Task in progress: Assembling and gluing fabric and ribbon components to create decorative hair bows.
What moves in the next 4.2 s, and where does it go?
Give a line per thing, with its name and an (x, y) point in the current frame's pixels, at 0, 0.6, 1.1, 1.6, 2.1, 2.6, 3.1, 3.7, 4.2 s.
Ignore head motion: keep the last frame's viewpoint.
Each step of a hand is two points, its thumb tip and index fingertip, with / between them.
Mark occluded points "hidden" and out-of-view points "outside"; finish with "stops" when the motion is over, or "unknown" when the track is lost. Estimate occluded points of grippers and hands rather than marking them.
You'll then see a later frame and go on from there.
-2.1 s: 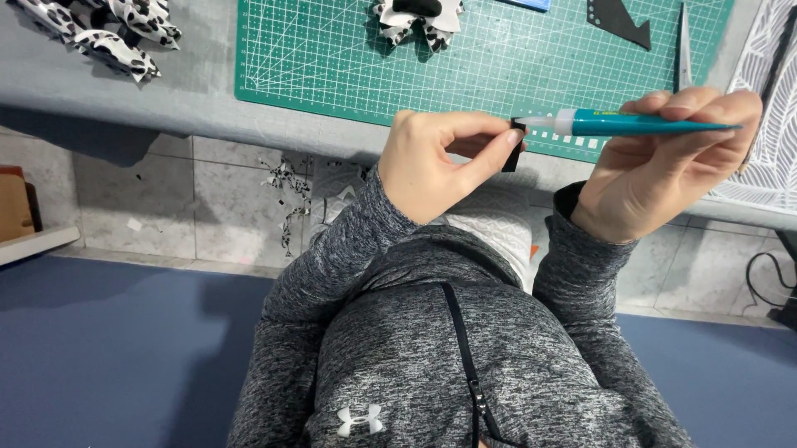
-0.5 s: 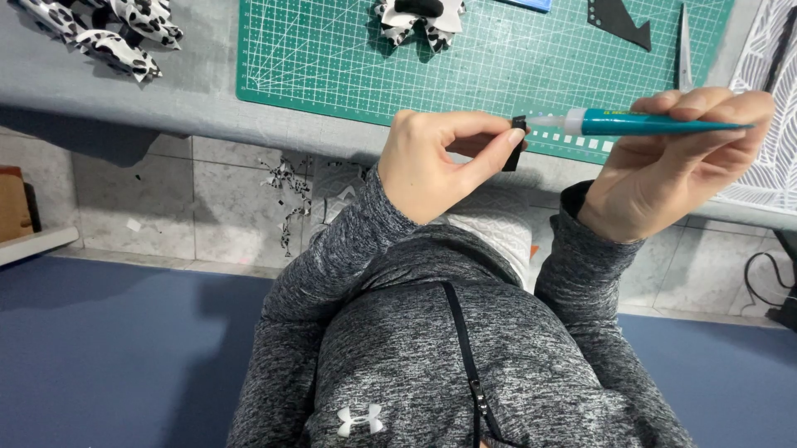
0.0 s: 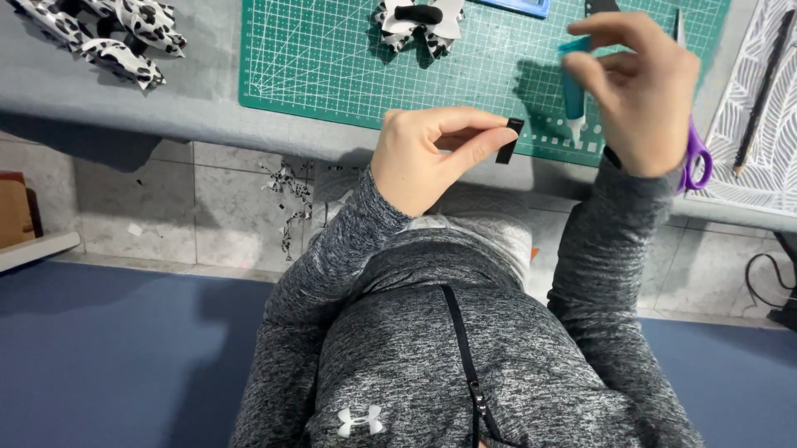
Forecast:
teal glue tube: (574, 90) (606, 65) stops
short black ribbon strip: (509, 141) (511, 137) (506, 71) outside (495, 23) (534, 18) (592, 85) (538, 105) (532, 110)
cow-print bow with black elastic: (420, 20) (420, 20) (424, 23) (433, 72) (456, 101) (479, 109) (481, 90) (488, 89) (493, 92)
left hand: (503, 136)/(504, 121) (500, 143)/(510, 122) (419, 66)/outside (452, 117)/(410, 43) (452, 114)/(448, 89) (466, 117)/(461, 115) (463, 114)/(470, 99) (476, 119)/(478, 96) (474, 116)/(482, 91)
right hand: (580, 50)/(586, 31) (529, 135)/(519, 131) (526, 90)/(526, 78) (469, 60)/outside (486, 90)/(501, 20) (522, 78)/(547, 24) (609, 88)/(627, 84) (529, 107)/(550, 92) (516, 104)/(531, 95)

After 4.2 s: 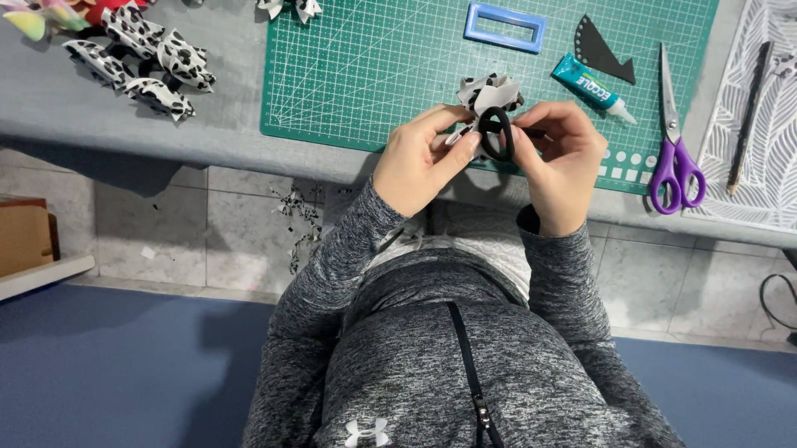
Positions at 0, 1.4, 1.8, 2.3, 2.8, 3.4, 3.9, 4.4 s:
short black ribbon strip: (528, 132) (528, 137) (529, 136) (526, 135) (519, 137) (514, 149) (508, 160) (508, 191)
cow-print bow with black elastic: (489, 117) (495, 117) (495, 117) (493, 119) (500, 135) (526, 186) (538, 196) (537, 225)
left hand: (473, 138)/(480, 115) (483, 131)/(481, 117) (481, 130)/(482, 117) (478, 131)/(479, 122) (478, 145)/(481, 138) (499, 192)/(503, 168) (508, 197)/(512, 175) (506, 216)/(516, 200)
right hand: (512, 127)/(526, 119) (509, 130)/(526, 123) (509, 132)/(528, 124) (506, 135)/(532, 119) (509, 142)/(536, 120) (525, 172)/(544, 156) (547, 199)/(549, 184) (523, 201)/(529, 195)

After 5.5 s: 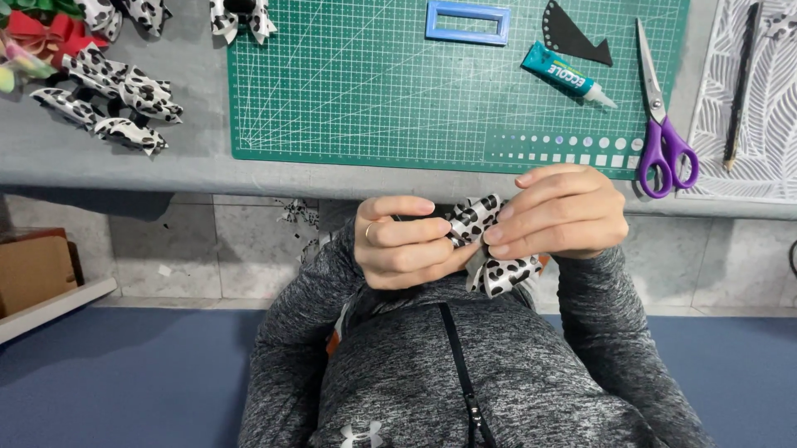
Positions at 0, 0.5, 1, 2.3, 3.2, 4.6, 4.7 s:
cow-print bow with black elastic: (488, 243) (493, 242) (505, 236) (503, 127) (505, 117) (478, 122) (478, 123)
left hand: (479, 242)/(470, 256) (479, 259)/(495, 272) (483, 239)/(494, 240) (479, 149)/(476, 135) (474, 174)/(485, 125) (474, 142)/(475, 121) (474, 141)/(474, 122)
right hand: (510, 240)/(500, 243) (514, 248)/(502, 246) (537, 230)/(521, 229) (506, 134)/(546, 103) (503, 140)/(547, 96) (494, 140)/(506, 124) (496, 135)/(506, 123)

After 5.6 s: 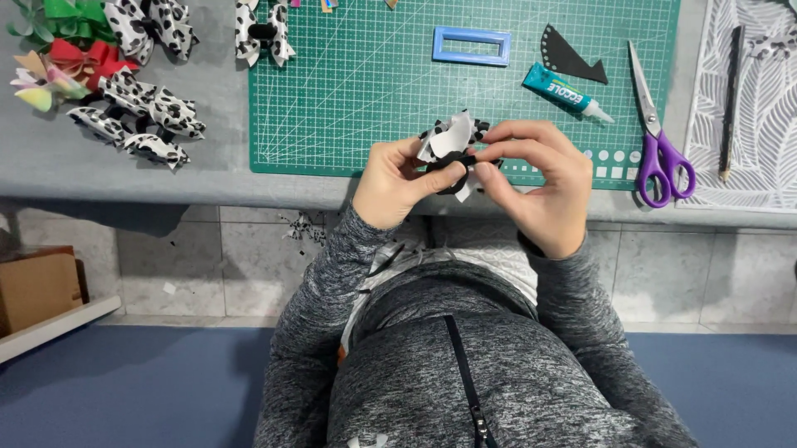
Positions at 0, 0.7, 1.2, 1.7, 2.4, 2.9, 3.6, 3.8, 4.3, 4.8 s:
cow-print bow with black elastic: (456, 152) (461, 161) (461, 158) (465, 152) (463, 165) (466, 161) (467, 157) (467, 157) (480, 169) (484, 170)
purple-handled scissors: (654, 133) (654, 133) (654, 133) (654, 133) (654, 133) (654, 133) (502, 249) (498, 247) (500, 232) (504, 235)
left hand: (457, 173)/(462, 153) (463, 188)/(465, 167) (467, 181)/(468, 158) (467, 176)/(470, 153) (466, 182)/(471, 157) (467, 176)/(471, 156) (467, 172)/(469, 157) (469, 175)/(470, 164) (479, 188)/(485, 168) (483, 188)/(490, 170)
right hand: (478, 167)/(485, 151) (483, 170)/(492, 156) (488, 170)/(487, 155) (486, 162)/(490, 151) (561, 155)/(584, 130) (659, 186)/(683, 145) (484, 307)/(502, 271) (479, 303)/(500, 272) (477, 286)/(499, 255) (477, 285)/(499, 258)

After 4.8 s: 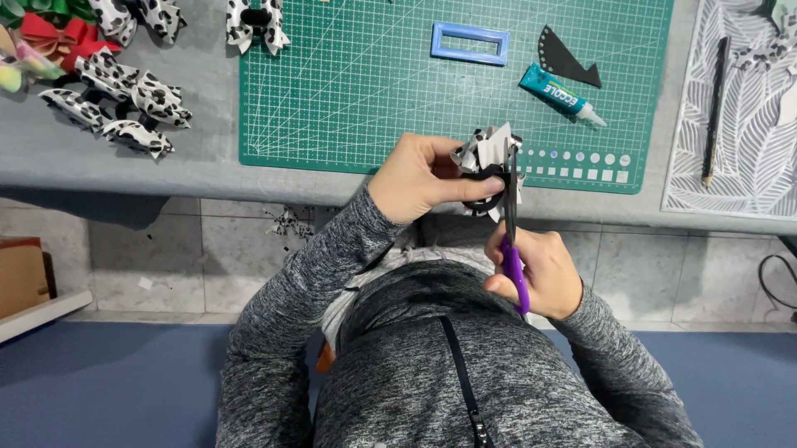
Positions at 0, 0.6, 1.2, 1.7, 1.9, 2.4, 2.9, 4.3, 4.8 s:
teal glue tube: (562, 95) (562, 95) (562, 95) (562, 95) (555, 93) (627, 133) (594, 197) (581, 201) (581, 201)
cow-print bow with black elastic: (491, 171) (490, 171) (437, 168) (457, 218) (470, 221) (478, 240) (483, 249) (489, 256) (490, 254)
purple-handled scissors: (511, 236) (512, 232) (657, 179) (712, 144) stops
left hand: (489, 189)/(496, 171) (490, 190)/(495, 173) (445, 183)/(440, 162) (462, 221)/(460, 203) (466, 225)/(469, 209) (472, 230)/(482, 239) (470, 239)/(488, 258) (469, 242)/(496, 263) (473, 246)/(494, 262)
right hand: (480, 286)/(501, 259) (477, 280)/(504, 261) (614, 222)/(615, 207) (607, 121)/(620, 101) (556, 107)/(565, 88) (656, 115)/(655, 89) (665, 159)/(629, 165) (627, 176)/(597, 168) (629, 176)/(601, 168)

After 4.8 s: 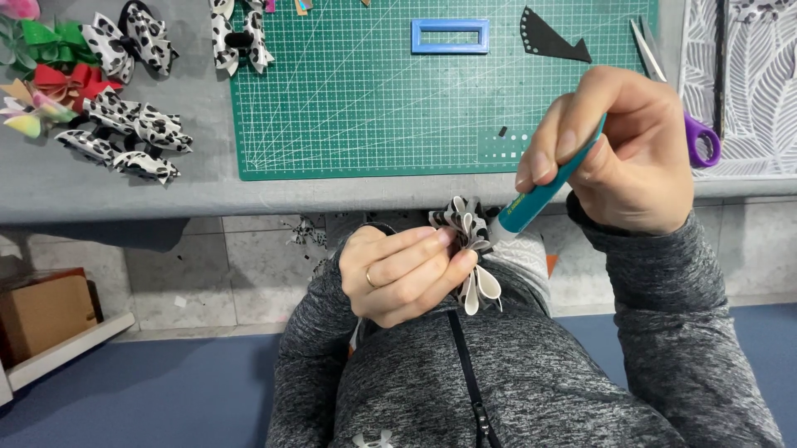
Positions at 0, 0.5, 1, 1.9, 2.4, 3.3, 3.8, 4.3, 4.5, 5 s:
teal glue tube: (548, 189) (551, 187) (553, 189) (563, 187) (564, 184) (566, 167) (556, 116) (541, 113) stops
cow-print bow with black elastic: (470, 250) (470, 249) (470, 248) (470, 247) (471, 247) (473, 247) (460, 186) (453, 182) stops
left hand: (454, 243)/(473, 258) (448, 238)/(475, 256) (456, 242)/(475, 256) (451, 236)/(474, 254) (451, 237)/(474, 253) (454, 238)/(476, 254) (466, 204)/(453, 175) (464, 196)/(454, 177) (466, 196)/(455, 179) (466, 198)/(455, 166)
right hand: (594, 159)/(573, 152) (597, 158)/(577, 150) (601, 159)/(581, 149) (616, 155)/(594, 148) (612, 149)/(590, 146) (619, 120)/(597, 125) (552, 80)/(560, 56) (542, 91)/(557, 70) (513, 165)/(509, 134) (481, 194)/(497, 172)

